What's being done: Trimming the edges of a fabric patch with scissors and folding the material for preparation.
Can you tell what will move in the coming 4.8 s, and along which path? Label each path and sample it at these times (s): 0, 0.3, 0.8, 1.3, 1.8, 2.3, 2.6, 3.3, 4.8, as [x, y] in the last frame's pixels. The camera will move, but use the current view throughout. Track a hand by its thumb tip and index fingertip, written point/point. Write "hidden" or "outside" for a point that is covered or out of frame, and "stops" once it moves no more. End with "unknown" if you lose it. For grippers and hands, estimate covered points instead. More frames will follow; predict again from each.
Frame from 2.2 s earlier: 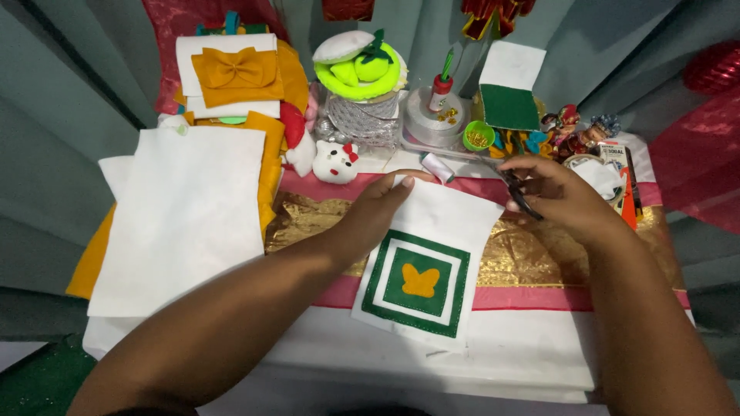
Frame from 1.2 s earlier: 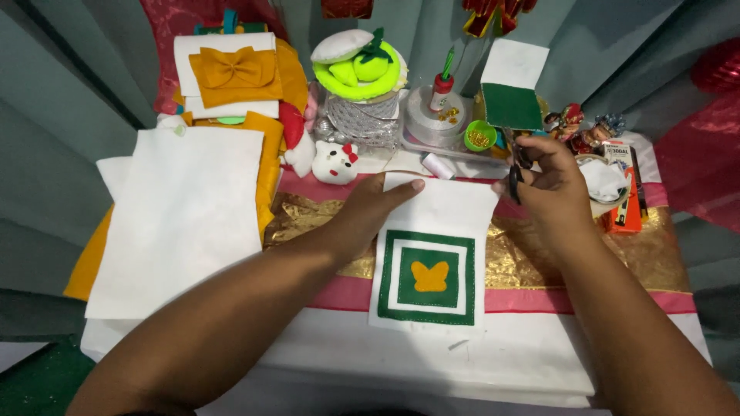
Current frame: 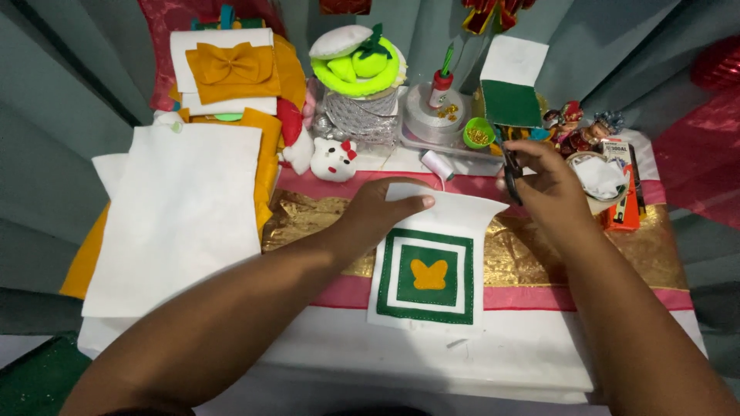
black-handled scissors: [510, 169] [502, 173] [485, 193] [472, 204] [475, 204] [478, 201] [486, 187] [522, 168] [512, 216]
left hand: [431, 205]/[430, 192] [419, 184]/[417, 183] [422, 189]/[425, 183] [428, 202]/[435, 196] [426, 202]/[434, 194] [427, 205]/[435, 196] [427, 201]/[435, 193] [401, 168]/[408, 168] [402, 196]/[432, 182]
right hand: [504, 185]/[509, 144] [497, 190]/[500, 150] [498, 207]/[492, 165] [492, 221]/[480, 191] [490, 220]/[478, 192] [492, 214]/[479, 188] [499, 199]/[489, 169] [529, 180]/[518, 141] [493, 206]/[492, 178]

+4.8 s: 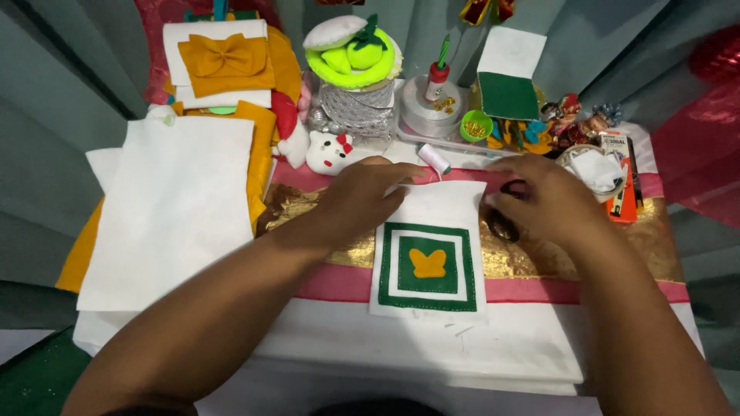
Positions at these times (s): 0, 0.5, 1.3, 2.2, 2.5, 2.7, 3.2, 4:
black-handled scissors: [504, 206] [489, 185] stops
left hand: [398, 189]/[428, 174] [392, 197]/[406, 193] [382, 209]/[391, 211] [385, 212]/[377, 218] [399, 214]/[381, 211] [404, 210]/[402, 207] [446, 256]/[444, 221] [445, 263]/[441, 224]
right hand: [490, 199]/[489, 170] [479, 219]/[479, 211] [472, 227]/[467, 224] [471, 234]/[467, 227] [468, 226]/[469, 221] [464, 233]/[468, 222] [465, 232]/[467, 221] [445, 218]/[440, 203]

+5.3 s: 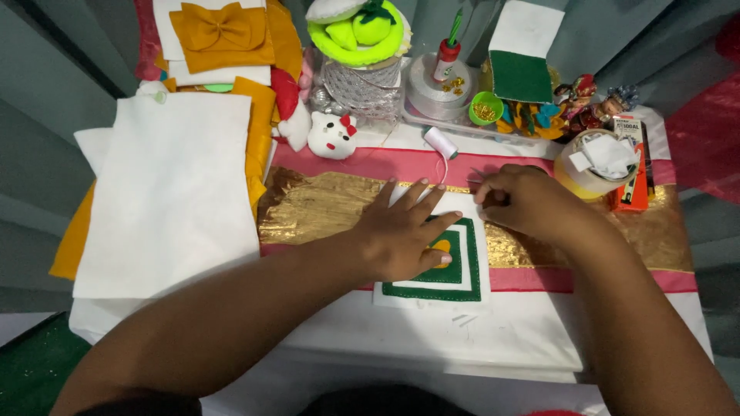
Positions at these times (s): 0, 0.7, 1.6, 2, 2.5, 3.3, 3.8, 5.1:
white felt patch with green squares and yellow butterfly: [435, 248] [434, 249] [458, 211] [447, 195] [459, 193] [455, 185] [454, 181] [465, 151]
left hand: [450, 250]/[456, 215] [450, 252]/[456, 215] [423, 161]/[422, 128] [410, 143]/[403, 107] [409, 139]/[406, 103] [405, 135]/[408, 119] [415, 141]/[400, 103] [434, 172]/[430, 150]
right hand: [484, 219]/[484, 199] [471, 215]/[478, 196] [515, 169]/[539, 164] [508, 161]/[504, 173] [523, 157]/[526, 170] [525, 148]/[520, 160] [512, 148]/[508, 154] [497, 169]/[498, 132]

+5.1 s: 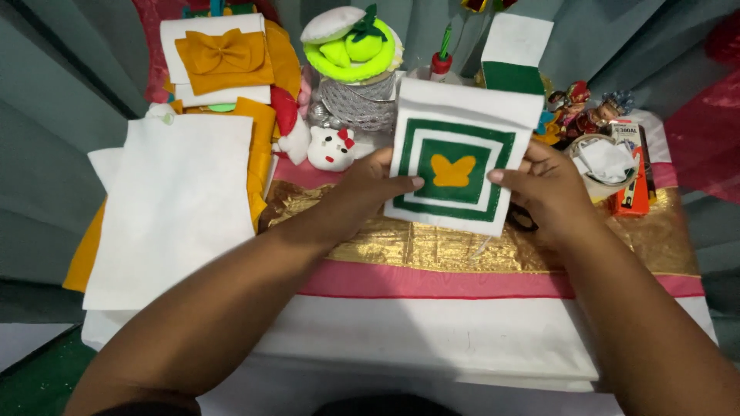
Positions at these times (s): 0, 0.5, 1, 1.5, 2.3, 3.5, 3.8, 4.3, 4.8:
white felt patch with green squares and yellow butterfly: [458, 158] [460, 164] [408, 70] [172, 30] [182, 55] stops
large white felt sheet: [176, 209] [176, 209] [176, 209] [176, 209] [179, 227] [190, 220] [171, 214] [312, 212] [481, 189]
left hand: [426, 180]/[423, 159] [433, 187]/[435, 168] [379, 109]/[365, 75] [158, 53]/[145, 18] [161, 195]/[104, 152] [132, 238]/[105, 235] [99, 249]/[96, 254] [267, 168]/[165, 83] [433, 196]/[413, 141]
right hand: [489, 175]/[490, 139] [476, 187]/[476, 159] [473, 205]/[458, 189] [470, 200]/[455, 192] [477, 197]/[460, 189] [473, 201]/[451, 195] [477, 197]/[459, 188] [470, 202]/[458, 198] [620, 145]/[518, 134]

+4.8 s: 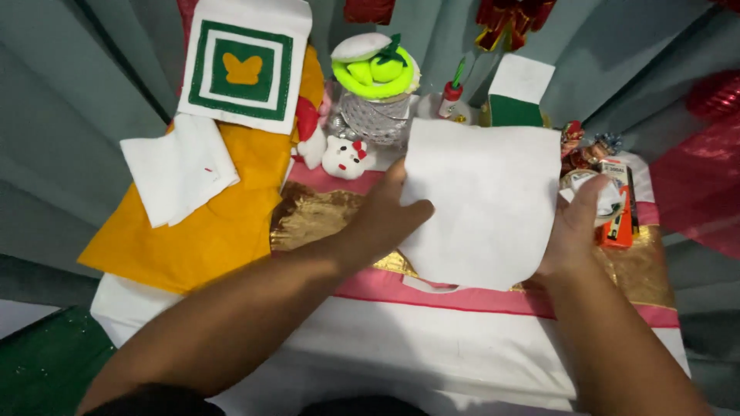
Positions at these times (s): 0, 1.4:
large white felt sheet: [480, 206] [454, 254]
left hand: [436, 207]/[422, 157] [211, 250]/[202, 276]
right hand: [603, 176]/[516, 160] [457, 231]/[473, 179]

